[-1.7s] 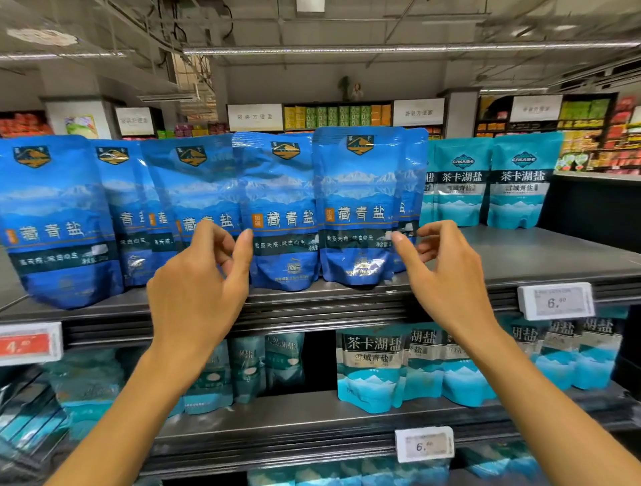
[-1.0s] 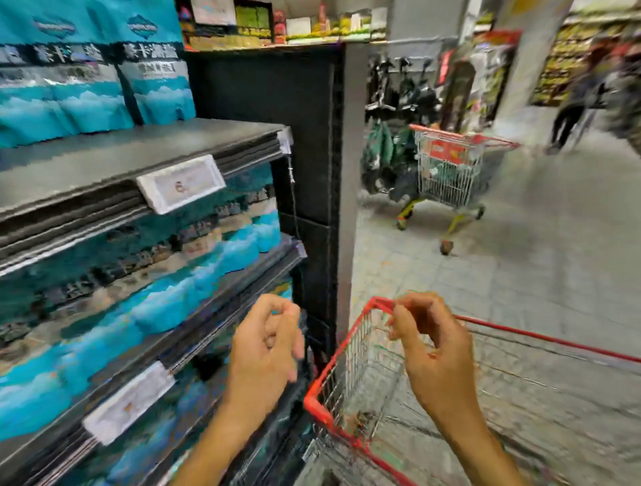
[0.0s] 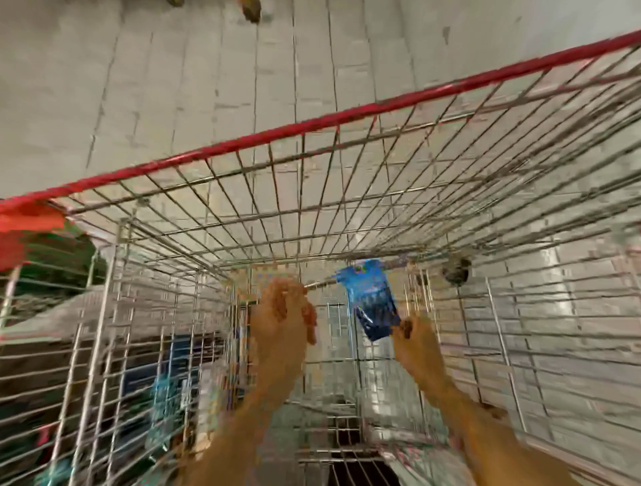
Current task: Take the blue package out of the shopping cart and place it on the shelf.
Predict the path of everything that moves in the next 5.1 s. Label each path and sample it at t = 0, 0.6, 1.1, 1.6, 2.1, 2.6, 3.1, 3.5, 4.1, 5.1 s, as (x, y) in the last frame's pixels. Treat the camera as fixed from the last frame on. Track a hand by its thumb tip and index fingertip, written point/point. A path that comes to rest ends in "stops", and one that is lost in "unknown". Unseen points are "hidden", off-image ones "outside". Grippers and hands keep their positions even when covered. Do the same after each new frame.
blue salt pouch: (370, 299) (369, 300) (376, 347) (379, 386) hidden hidden hidden hidden hidden hidden
left hand: (290, 279)/(303, 292) (308, 314)/(317, 322) (286, 303)/(296, 308) (127, 393)/(138, 439) unknown
right hand: (396, 322)/(396, 331) (362, 327)/(387, 310) (371, 366)/(374, 347) (378, 397)/(376, 358) unknown

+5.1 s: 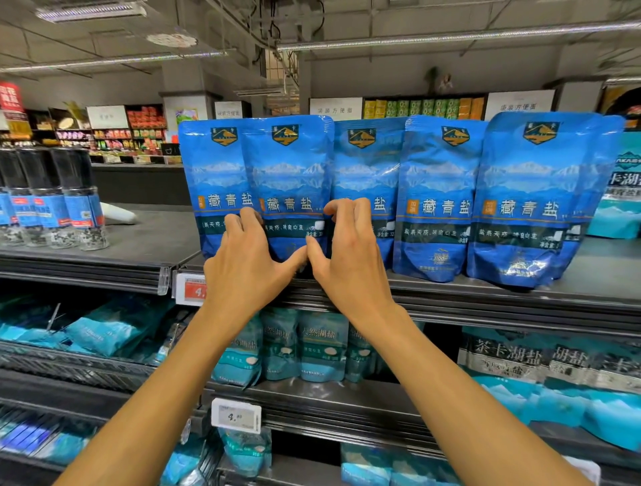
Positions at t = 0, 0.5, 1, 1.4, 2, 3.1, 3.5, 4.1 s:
blue salt pouch: (288, 188) (287, 193) (296, 193) (297, 191) (300, 170) (305, 194) stops
left hand: (311, 244)/(259, 228) (293, 224)/(259, 218) (299, 274)/(272, 206) (296, 269)/(274, 206) (279, 247)/(269, 179) (257, 256)/(286, 203) (288, 263)/(286, 212) (314, 254)/(265, 224)
right hand: (310, 236)/(326, 214) (314, 219)/(330, 207) (328, 204)/(331, 226) (331, 200)/(328, 223) (327, 188)/(327, 213) (332, 213)/(334, 232) (337, 216)/(333, 228) (319, 219)/(328, 233)

